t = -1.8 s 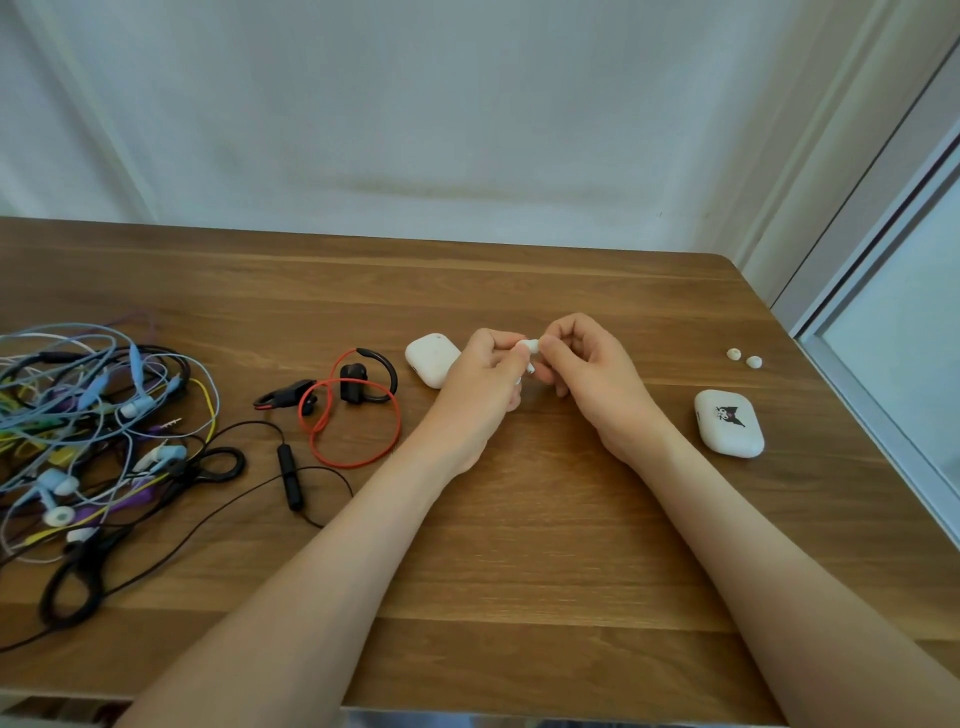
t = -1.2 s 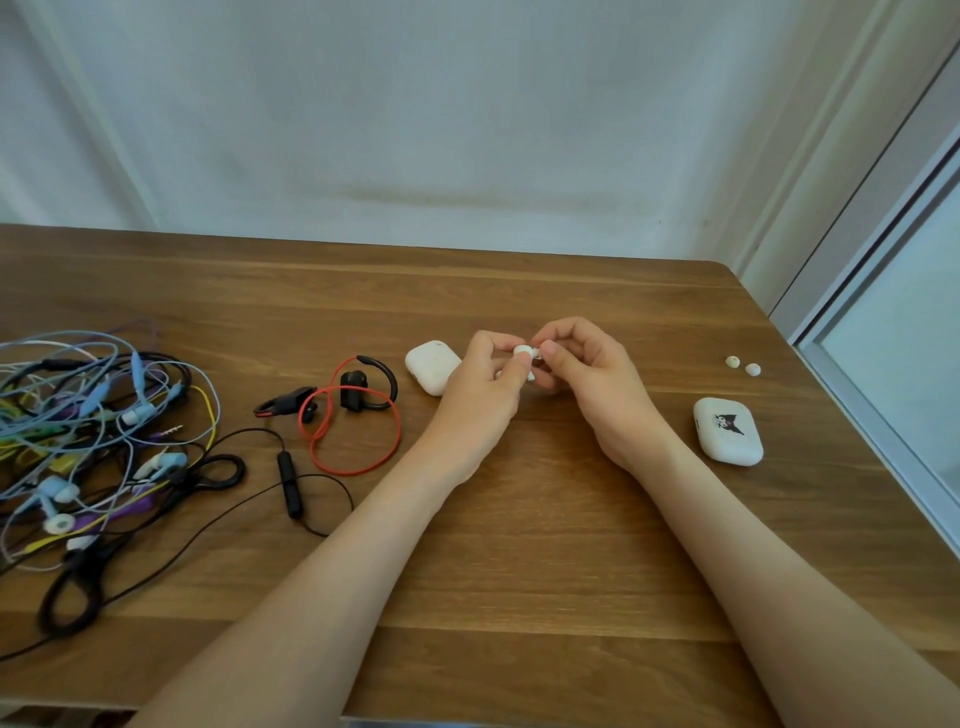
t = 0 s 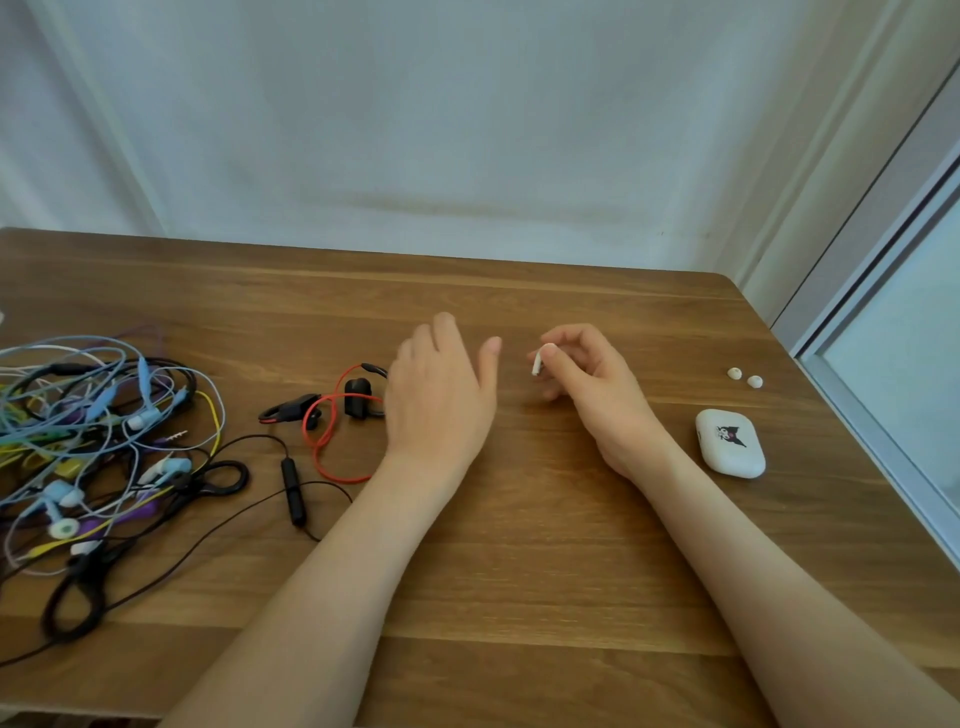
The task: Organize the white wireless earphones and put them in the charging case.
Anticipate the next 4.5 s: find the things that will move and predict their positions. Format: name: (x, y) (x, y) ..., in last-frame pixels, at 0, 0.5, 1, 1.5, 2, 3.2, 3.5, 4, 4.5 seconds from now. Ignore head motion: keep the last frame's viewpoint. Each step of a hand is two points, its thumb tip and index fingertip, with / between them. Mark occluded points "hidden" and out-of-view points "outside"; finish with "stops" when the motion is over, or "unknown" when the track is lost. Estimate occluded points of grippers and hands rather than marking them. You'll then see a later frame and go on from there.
plain white charging case: (479, 377) (527, 380) (522, 365) (539, 358) (520, 352) (520, 335) stops
white wireless earbud: (538, 360) (546, 349) (564, 351) (574, 335) (595, 324) (578, 326) (555, 330) (549, 330) (562, 330)
white wireless earbud: hidden hidden (492, 380) (507, 392) (477, 371) (475, 360) stops
left hand: (491, 337)/(450, 320) (521, 344)/(513, 365) (535, 368)/(523, 371) (522, 338)/(559, 362) (510, 355)/(496, 344) (514, 352)/(517, 316) (516, 349)/(521, 318) (520, 352)/(523, 320) (518, 345)/(518, 311)
right hand: (545, 345)/(536, 337) (537, 351)/(521, 335) (546, 357)/(528, 348) (560, 340)/(540, 330) (588, 322)/(580, 306) (564, 328)/(567, 307) (553, 337)/(551, 318) (567, 332)/(548, 315) (559, 340)/(560, 322)

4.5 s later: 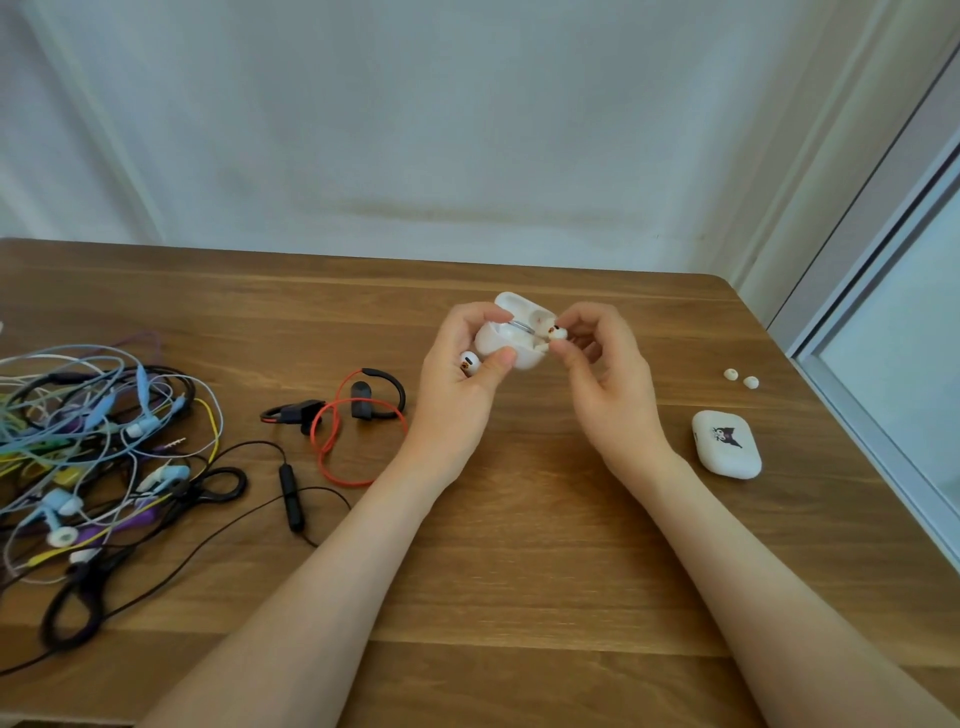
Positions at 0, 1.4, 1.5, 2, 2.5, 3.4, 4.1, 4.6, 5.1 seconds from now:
plain white charging case: (514, 335) (517, 345) (514, 342) (519, 340) (523, 332) (524, 328) (530, 405) (531, 390) (518, 365)
white wireless earbud: (557, 333) (533, 342) (529, 340) (546, 330) (567, 331) (548, 334) hidden hidden hidden
white wireless earbud: (468, 362) (487, 373) (484, 371) (483, 369) (472, 362) (475, 363) (491, 381) (530, 350) (530, 345)
left hand: (514, 349)/(512, 315) (534, 362)/(527, 299) (530, 362)/(516, 295) (525, 360)/(520, 302) (516, 354)/(512, 320) (521, 358)/(498, 287) (526, 385)/(490, 314) (546, 391)/(512, 334) (536, 378)/(520, 357)
right hand: (554, 343)/(555, 326) (539, 339)/(540, 327) (546, 340)/(538, 317) (550, 337)/(551, 325) (564, 335)/(567, 321) (560, 336)/(550, 324) (508, 373)/(488, 360) (544, 345)/(528, 346) (542, 347)/(529, 336)

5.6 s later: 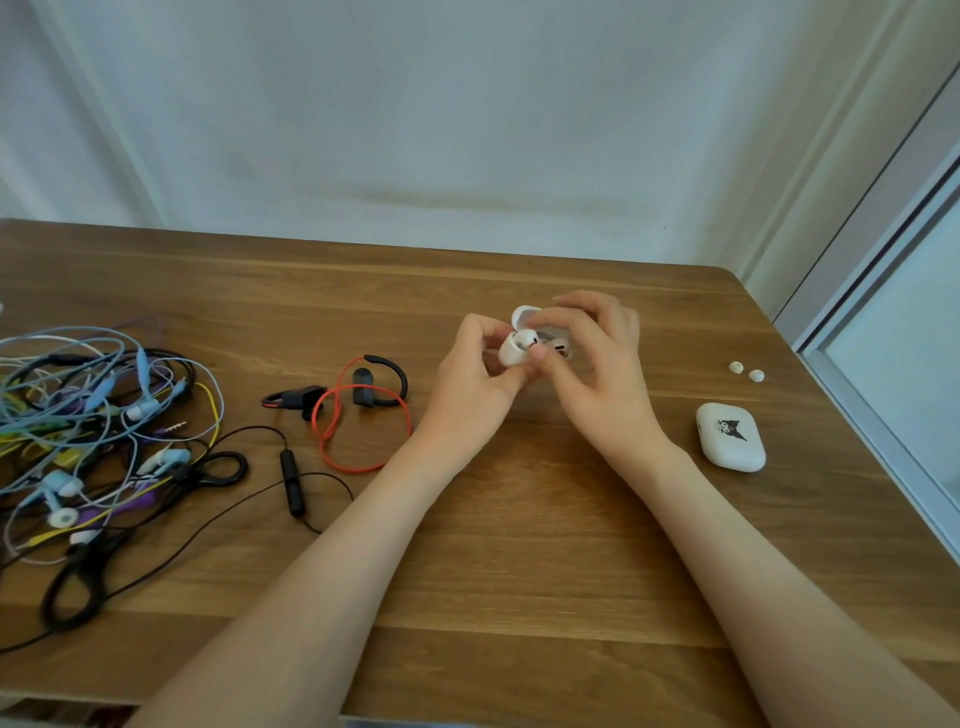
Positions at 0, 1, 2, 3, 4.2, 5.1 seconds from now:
plain white charging case: (521, 342) (522, 324) (508, 374) (459, 349) stops
white charging case with cartoon print: (730, 435) (730, 435) (730, 435) (588, 382) (577, 373) (531, 353)
white wireless earbud: (559, 347) (543, 317) hidden hidden hidden hidden
white wireless earbud: (525, 339) (504, 321) hidden hidden hidden hidden
white wireless earbud: hidden hidden hidden hidden (588, 342) (570, 377)
left hand: (550, 352)/(523, 332) (526, 343)/(508, 299) (498, 354)/(507, 347) (578, 367)/(573, 361) (579, 380)/(570, 351) (577, 367)/(582, 352)
right hand: (536, 342)/(526, 321) (547, 352)/(540, 298) (546, 366)/(527, 351) (592, 352)/(584, 345) (592, 364)/(592, 353) (579, 381)/(572, 370)

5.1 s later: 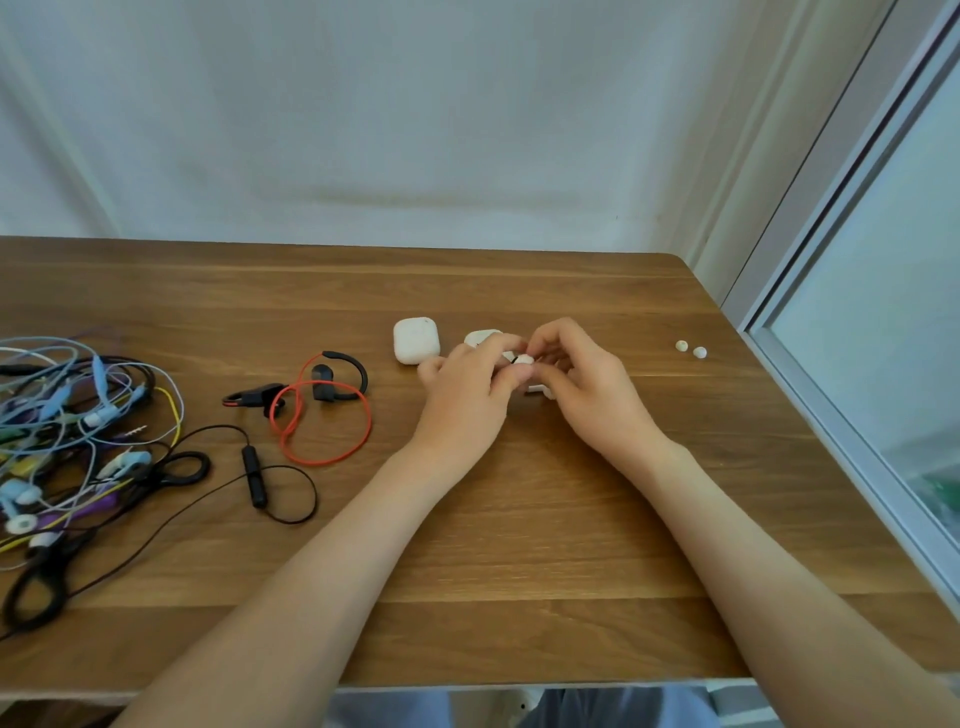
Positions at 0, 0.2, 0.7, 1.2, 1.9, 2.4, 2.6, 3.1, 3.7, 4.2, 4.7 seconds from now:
white wireless earbud: (522, 362) (529, 353) (506, 344) (509, 346) (522, 352) (521, 350) (520, 350) (523, 355) (517, 359) (515, 351) (498, 352)
small white silicone ear tip: (701, 353) hidden hidden hidden (539, 349) (535, 352) (532, 352) (533, 357) (525, 360) (523, 351) (505, 350)
left hand: (527, 351)/(533, 338) (529, 342)/(548, 339) (496, 344)/(516, 335) (500, 344)/(517, 336) (512, 350)/(533, 350) (508, 344)/(532, 346) (507, 346)/(533, 353) (514, 350)/(533, 356) (513, 351)/(526, 355) (504, 347)/(522, 346) (490, 346)/(503, 345)
right hand: (531, 365)/(523, 355) (655, 337)/(662, 288) (695, 363)/(704, 337) (682, 309)/(661, 303) (548, 345)/(536, 348) (537, 347)/(527, 356) (534, 346)/(517, 362) (531, 350)/(522, 370) (529, 354)/(528, 370) (531, 346)/(529, 332) (527, 397)/(524, 386)

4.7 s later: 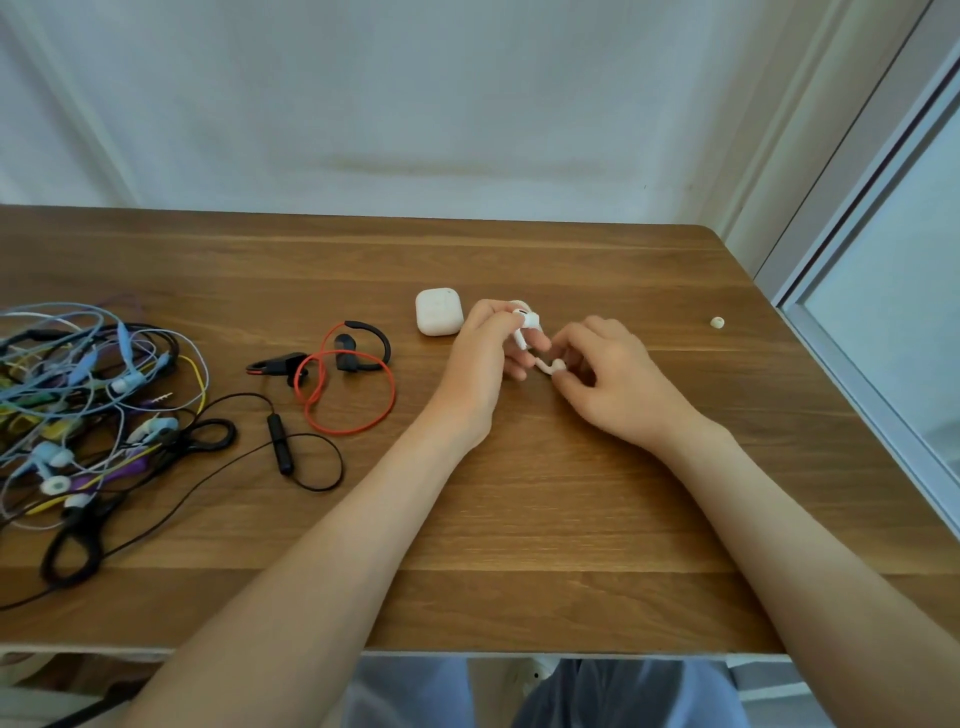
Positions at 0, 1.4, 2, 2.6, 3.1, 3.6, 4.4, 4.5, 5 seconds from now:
white wireless earbud: (554, 366) (553, 329) (554, 330) (555, 331) (553, 335) (547, 340) stops
small white silicone ear tip: (717, 321) hidden hidden (579, 321) (579, 320) (563, 334) stops
left hand: (516, 317)/(531, 315) (547, 326)/(561, 317) (560, 316)/(560, 336) (548, 312)/(552, 331) (554, 318)/(563, 337) (546, 333)/(557, 325) (547, 331)/(554, 331) stops
right hand: (554, 370)/(550, 359) (586, 317)/(574, 312) (564, 329)/(554, 328) (569, 328)/(550, 316) (566, 326)/(568, 321) (571, 332)/(549, 326) (567, 330)/(560, 345) stops

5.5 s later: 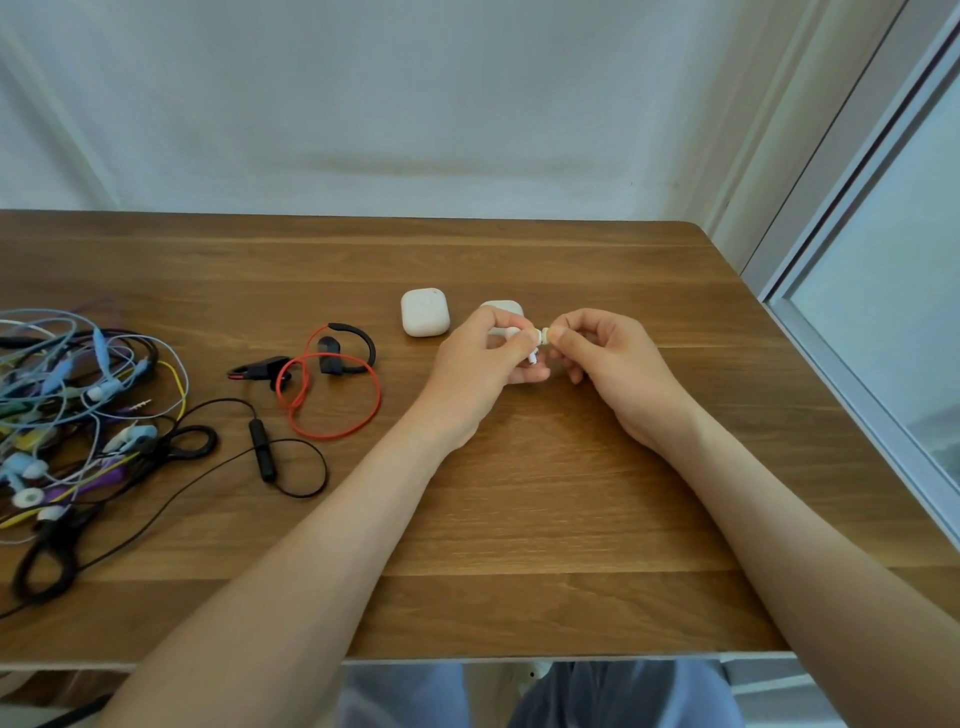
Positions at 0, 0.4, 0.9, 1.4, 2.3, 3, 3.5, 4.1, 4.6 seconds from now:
white charging case with cartoon print: (502, 311) (502, 311) (502, 311) (514, 316) (547, 372) (539, 347) (511, 304) (540, 315) (522, 293)
white wireless earbud: hidden hidden hidden hidden hidden hidden (476, 331) (492, 345) (482, 333)
white wireless earbud: (535, 342) (533, 340) (540, 331) (561, 318) (569, 332) (576, 312) (581, 296) (594, 295) (555, 311)
left hand: (537, 334)/(536, 329) (534, 330)/(532, 326) (533, 322)/(534, 313) (492, 309)/(501, 303) (560, 353)/(533, 352) (545, 352)/(538, 357) (506, 312)/(510, 317) (528, 336)/(537, 330) (516, 313)/(528, 307)
right hand: (551, 329)/(539, 339) (549, 328)/(544, 334) (538, 328)/(525, 306) (549, 315)/(555, 305) (547, 330)/(539, 333) (564, 315)/(542, 331) (603, 295)/(577, 286) (578, 306)/(571, 279) (555, 321)/(552, 295)

